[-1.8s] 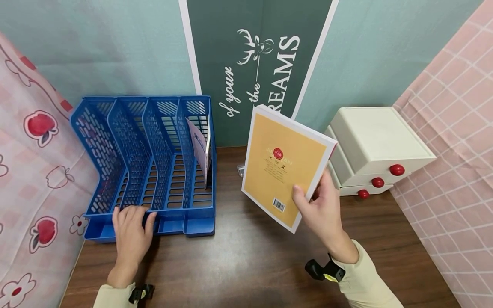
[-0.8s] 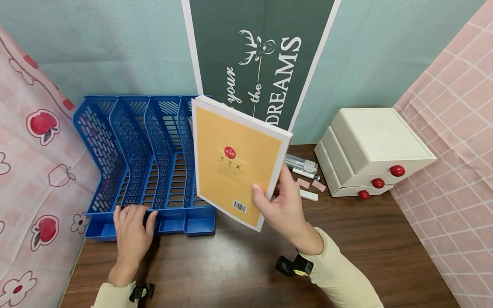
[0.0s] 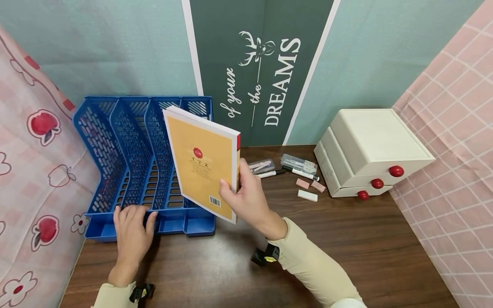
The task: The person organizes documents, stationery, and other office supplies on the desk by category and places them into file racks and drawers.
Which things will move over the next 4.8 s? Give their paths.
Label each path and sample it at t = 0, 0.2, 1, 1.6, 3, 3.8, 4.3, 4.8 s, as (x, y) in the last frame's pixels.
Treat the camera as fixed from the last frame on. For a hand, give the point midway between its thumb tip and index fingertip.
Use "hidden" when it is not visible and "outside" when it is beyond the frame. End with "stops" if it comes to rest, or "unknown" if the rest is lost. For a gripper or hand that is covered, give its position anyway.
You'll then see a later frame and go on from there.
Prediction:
yellow book: (204, 164) (204, 162) (215, 154) (205, 145) (190, 139) (190, 145) (191, 150) (196, 146)
right hand: (225, 172) (224, 169) (228, 159) (215, 150) (194, 156) (192, 163) (194, 170) (196, 164)

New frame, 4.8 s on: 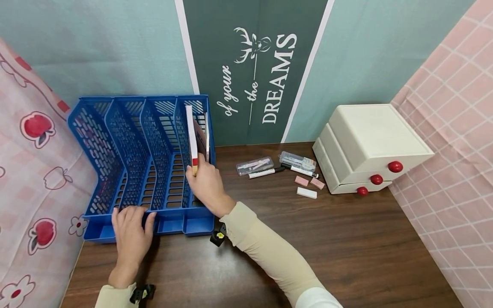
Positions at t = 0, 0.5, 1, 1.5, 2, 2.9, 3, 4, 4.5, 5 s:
yellow book: (193, 145) (202, 148) stops
right hand: (194, 163) (198, 180) (199, 181) (200, 181) (201, 181) (203, 182) (205, 181) (230, 172) (252, 171) (276, 167)

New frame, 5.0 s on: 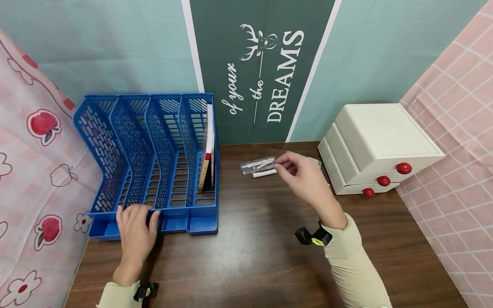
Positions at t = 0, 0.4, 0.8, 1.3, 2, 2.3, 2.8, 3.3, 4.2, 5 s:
right hand: (281, 167) (308, 166) (335, 162) (388, 159) (423, 163) (424, 165) (415, 168) (412, 167) (413, 166) (417, 169)

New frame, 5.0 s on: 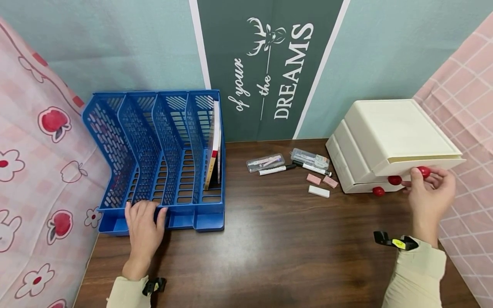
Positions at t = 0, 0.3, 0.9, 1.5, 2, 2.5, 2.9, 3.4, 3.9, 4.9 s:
cream drawer with red knob: (419, 166) (421, 167) (426, 170) (430, 176) (433, 179) (433, 181) stops
right hand: (431, 169) (435, 172) (447, 181) (459, 194) (467, 201) (470, 208) (465, 214) (461, 217) (460, 217) (418, 220)

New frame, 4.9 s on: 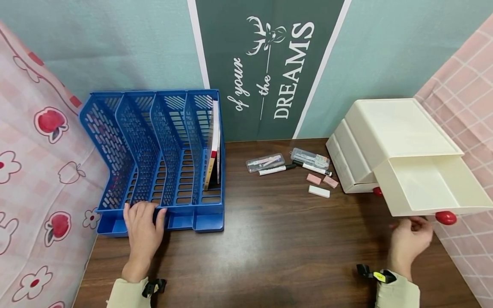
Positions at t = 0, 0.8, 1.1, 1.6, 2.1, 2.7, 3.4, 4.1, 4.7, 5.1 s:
white eraser: (319, 191) (319, 191) (319, 191) (318, 191) (318, 191) (317, 192) (318, 194) (322, 193) (333, 195) (349, 197)
right hand: (418, 221) (353, 195) (341, 194) (325, 191) (323, 190) (322, 193) (324, 196) (326, 194) (337, 197) (352, 197)

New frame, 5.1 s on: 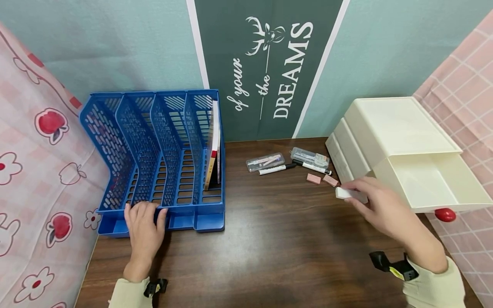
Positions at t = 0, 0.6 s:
white eraser: (349, 195) (380, 188)
right hand: (352, 196) (379, 186)

